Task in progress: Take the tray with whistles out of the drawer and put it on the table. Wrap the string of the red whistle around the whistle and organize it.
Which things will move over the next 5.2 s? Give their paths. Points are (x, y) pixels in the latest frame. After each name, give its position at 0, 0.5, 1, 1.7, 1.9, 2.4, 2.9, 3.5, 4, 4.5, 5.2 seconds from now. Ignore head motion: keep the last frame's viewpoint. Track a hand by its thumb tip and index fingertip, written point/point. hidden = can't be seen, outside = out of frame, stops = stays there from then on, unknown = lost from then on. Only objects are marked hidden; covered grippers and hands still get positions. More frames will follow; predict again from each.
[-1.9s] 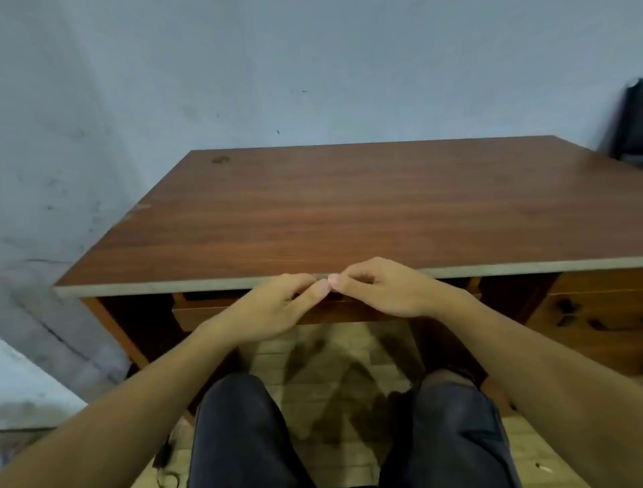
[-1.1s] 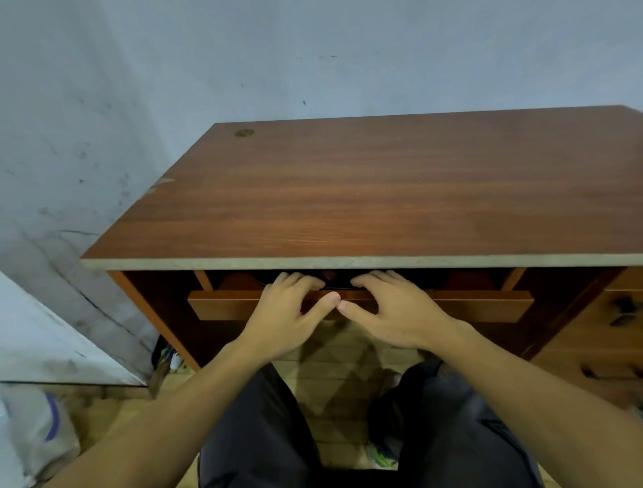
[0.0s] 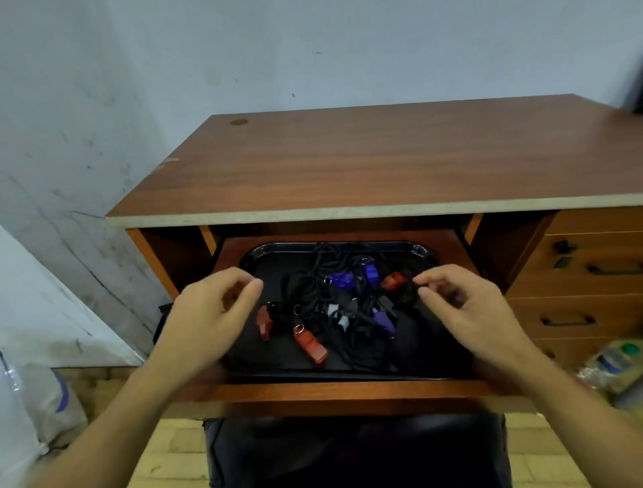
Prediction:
black plastic tray: (344, 310) (344, 311) (356, 302) (336, 169) (331, 157) (328, 147) (320, 133) stops
red whistle with black string: (264, 322) (264, 322) (256, 312) (268, 183) (275, 172) (279, 169) (279, 163) (293, 84) outside (250, 0) (266, 50)
black whistle with gray tip and black string: (333, 308) (333, 308) (344, 291) (330, 167) (328, 158) (325, 152) (325, 152) hidden hidden hidden hidden
left hand: (260, 287)/(262, 293) (238, 288)/(235, 272) (225, 267)/(225, 245) (235, 156)/(234, 160) (245, 148)/(245, 151) (254, 143)/(251, 145) (292, 153)/(292, 141) (286, 73)/(295, 70) outside outside (261, 34)/(269, 35)
right hand: (421, 292)/(416, 284) (434, 291)/(447, 288) (494, 255)/(478, 259) (425, 147)/(429, 158) (405, 139)/(408, 146) (391, 136)/(397, 139) (367, 111)/(370, 109) (284, 89)/(282, 77) outside/(288, 33) (350, 31)/(358, 49) (278, 119)/(270, 144)

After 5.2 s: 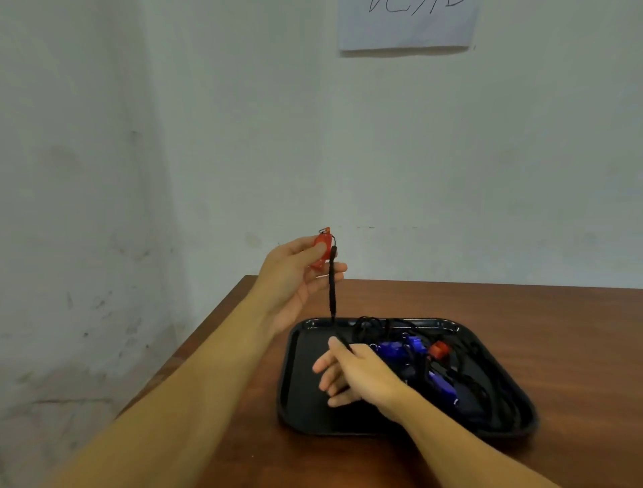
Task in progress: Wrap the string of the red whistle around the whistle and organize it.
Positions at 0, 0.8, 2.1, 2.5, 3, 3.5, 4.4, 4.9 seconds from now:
red whistle with black string: (323, 247) (329, 232) (364, 266) (347, 292) (362, 322) (339, 303) (361, 314) (347, 326)
left hand: (324, 247)/(333, 244) (316, 216)/(337, 233) (357, 278)/(366, 254) (337, 299)/(344, 283) (348, 329)/(357, 314) (330, 314)/(332, 305) (353, 332)/(359, 321) (340, 331)/(338, 327)
right hand: (330, 336)/(314, 372) (356, 239)/(340, 245) (357, 261)/(359, 281) (358, 299)/(355, 307) (355, 299)/(368, 318) (350, 330)/(344, 328) (375, 317)/(367, 332) (360, 339)/(356, 348)

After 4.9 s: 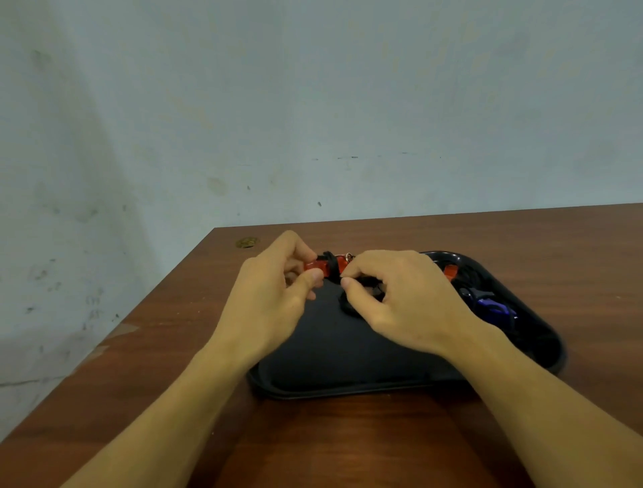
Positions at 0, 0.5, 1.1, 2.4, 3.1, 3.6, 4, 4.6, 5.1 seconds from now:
red whistle with black string: (329, 266) (356, 295) (338, 243) (340, 268) (352, 252) (339, 258) (330, 269) (326, 259) (313, 275)
left hand: (317, 271)/(314, 266) (338, 294)/(335, 289) (329, 264)/(322, 258) (330, 278)/(328, 275) (334, 261)/(326, 214) (330, 265)/(349, 240) (336, 282)/(342, 235) (325, 262)/(330, 245) (314, 260)/(327, 260)
right hand: (342, 278)/(339, 289) (346, 266)/(361, 285) (353, 254)/(347, 266) (350, 253)/(336, 255) (345, 253)/(336, 240) (357, 247)/(327, 241) (351, 262)/(336, 257) (345, 261)/(336, 239) (333, 278)/(323, 264)

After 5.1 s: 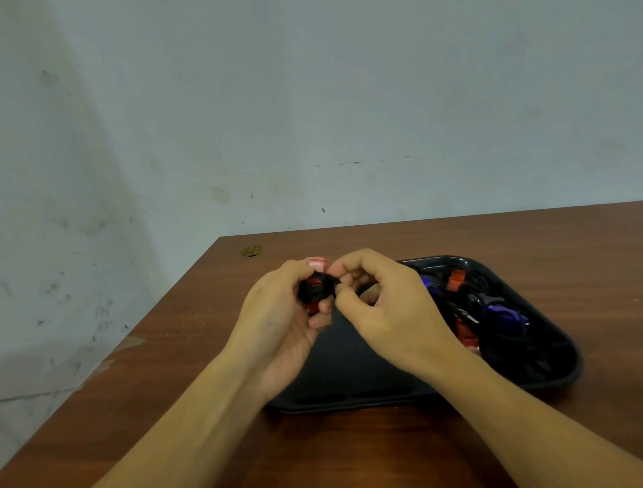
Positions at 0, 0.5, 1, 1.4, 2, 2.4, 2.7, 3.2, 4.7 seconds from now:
red whistle with black string: (318, 286) (305, 289) (314, 273) (318, 274) (328, 273) (326, 269) (325, 273) (330, 282) (334, 253)
left hand: (318, 270)/(331, 270) (307, 292)/(314, 271) (313, 287)/(323, 267) (324, 287)/(338, 239) (330, 265)/(346, 252) (335, 267)/(342, 246) (336, 274)/(345, 251) (329, 265)/(340, 252) (336, 260)/(327, 231)
right hand: (338, 288)/(327, 274) (327, 292)/(320, 287) (353, 264)/(358, 250) (332, 269)/(334, 248) (352, 256)/(353, 235) (365, 245)/(350, 224) (347, 267)/(323, 252) (345, 266)/(324, 244) (355, 251)/(346, 238)

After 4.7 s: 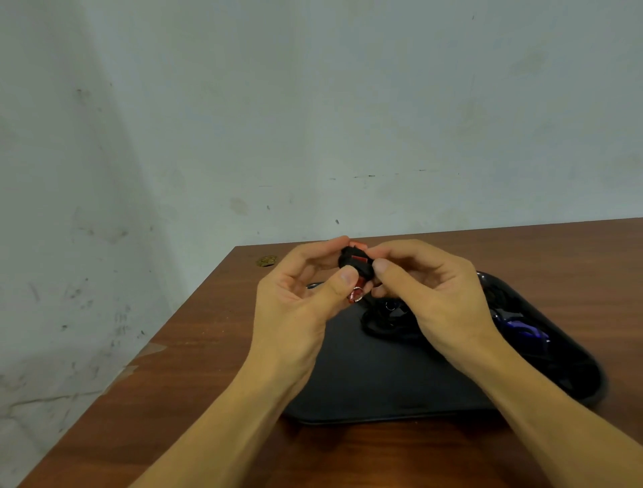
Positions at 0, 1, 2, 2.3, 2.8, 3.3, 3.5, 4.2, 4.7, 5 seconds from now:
red whistle with black string: (356, 267) (352, 280) (363, 267) (364, 269) (362, 280) (352, 280) (356, 281) (327, 301) stops
left hand: (358, 273)/(348, 245) (351, 278)/(356, 261) (348, 267)/(367, 253) (351, 265)/(367, 254) (356, 286)/(364, 270) (348, 290)/(350, 273) (348, 288)/(348, 260) (306, 300)/(315, 285) (300, 298)/(308, 289) (299, 295)/(305, 286)
right hand: (375, 265)/(367, 253) (367, 275)/(351, 267) (366, 277)/(375, 259) (369, 267)/(375, 263) (369, 288)/(371, 276) (370, 276)/(367, 276) (372, 264)/(360, 260) (329, 310)/(333, 307) (327, 311)/(332, 311) (342, 290)/(341, 290)

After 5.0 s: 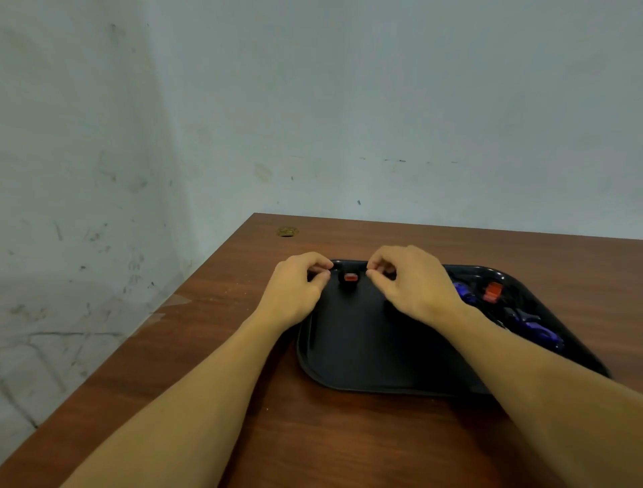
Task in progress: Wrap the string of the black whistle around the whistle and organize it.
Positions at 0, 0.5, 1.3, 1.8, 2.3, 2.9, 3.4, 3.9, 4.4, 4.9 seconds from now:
black whistle with gray tip and black string: hidden hidden hidden (473, 251) (454, 174) (463, 93) (355, 161) (402, 163) (384, 196) (458, 122)
left hand: (325, 270)/(331, 262) (339, 263)/(346, 262) (445, 306)/(442, 318) (474, 264)/(456, 259) (453, 162)/(443, 178) (446, 101)/(438, 110) (333, 167)/(344, 162) (386, 172)/(386, 160) (367, 200)/(375, 194) (427, 132)/(440, 128)
right hand: (369, 271)/(367, 271) (425, 314)/(426, 308) (480, 270)/(482, 276) (498, 241)/(470, 227) (514, 198)/(513, 232) (463, 120)/(406, 165) (458, 149)/(444, 163) (390, 189)/(370, 200) (397, 168)/(404, 188) (439, 64)/(439, 93)

